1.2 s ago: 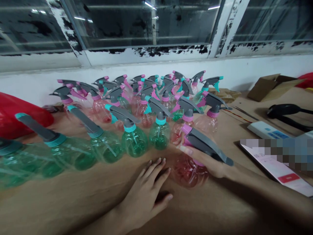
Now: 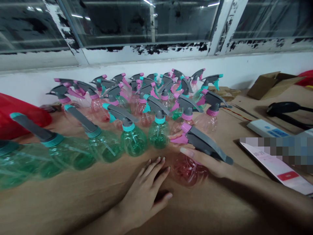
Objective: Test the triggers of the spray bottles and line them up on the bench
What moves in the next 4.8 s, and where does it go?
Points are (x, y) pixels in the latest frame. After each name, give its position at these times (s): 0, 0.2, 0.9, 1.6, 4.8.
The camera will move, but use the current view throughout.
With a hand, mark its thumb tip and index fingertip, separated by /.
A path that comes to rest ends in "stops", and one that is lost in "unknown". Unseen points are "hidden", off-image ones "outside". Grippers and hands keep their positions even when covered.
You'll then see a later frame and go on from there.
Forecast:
pink spray bottle: (191, 164) (190, 164) (190, 164) (193, 165) (204, 188)
right hand: (182, 152)/(172, 149) (182, 152)/(171, 150) (182, 153)/(172, 149) (183, 152)/(176, 150) (186, 168)/(182, 148)

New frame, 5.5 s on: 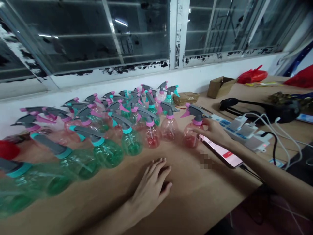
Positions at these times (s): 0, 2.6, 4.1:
pink spray bottle: (194, 134) (190, 125) (190, 125)
green spray bottle: hidden outside (146, 180)
left hand: (167, 182)/(171, 169) outside (152, 204)/(136, 168)
right hand: (190, 129)/(193, 127) outside (126, 168)/(125, 157)

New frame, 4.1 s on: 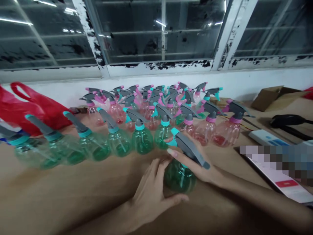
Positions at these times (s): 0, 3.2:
right hand: (170, 153)/(168, 143) (174, 159)/(171, 143)

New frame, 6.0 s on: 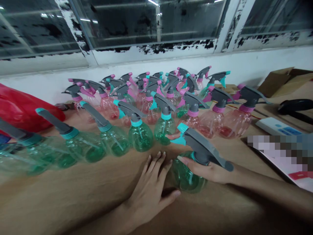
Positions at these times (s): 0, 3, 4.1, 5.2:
green spray bottle: hidden (173, 188) outside outside
green spray bottle: (19, 160) (19, 160) (19, 160) (4, 184)
left hand: (178, 193)/(173, 163) (175, 209)/(162, 165) outside outside

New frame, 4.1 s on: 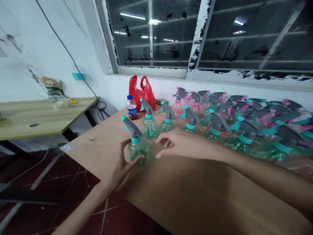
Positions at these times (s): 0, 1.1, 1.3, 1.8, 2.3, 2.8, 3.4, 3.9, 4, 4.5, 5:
green spray bottle: (139, 149) (133, 122) (135, 118) stops
green spray bottle: (150, 127) (146, 130) (147, 136) (182, 173) (227, 186) (263, 190) (280, 189) stops
left hand: (142, 154)/(133, 140) (137, 123)/(130, 115) (134, 121)/(127, 114) (189, 190)/(181, 155) (252, 212)/(232, 167) (296, 221)/(271, 171) (250, 204)/(239, 176) (250, 202)/(241, 176) stops
right hand: (157, 156)/(156, 145) (139, 113)/(139, 106) (140, 117)/(143, 114) (190, 154)/(193, 155) (289, 213)/(254, 158) (290, 172)/(277, 156) (290, 165)/(283, 157) (292, 166)/(290, 158) (293, 167)/(290, 157) (287, 165)/(286, 158) (289, 166)/(285, 156)

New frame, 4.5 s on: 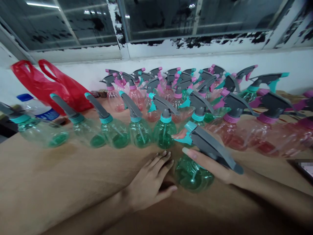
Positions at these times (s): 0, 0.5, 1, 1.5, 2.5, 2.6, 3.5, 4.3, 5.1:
right hand: (184, 151)/(181, 144) (185, 151)/(179, 142) (186, 149)/(185, 152) (185, 152)/(180, 139) (186, 151)/(179, 138) (185, 152)/(178, 138) unknown

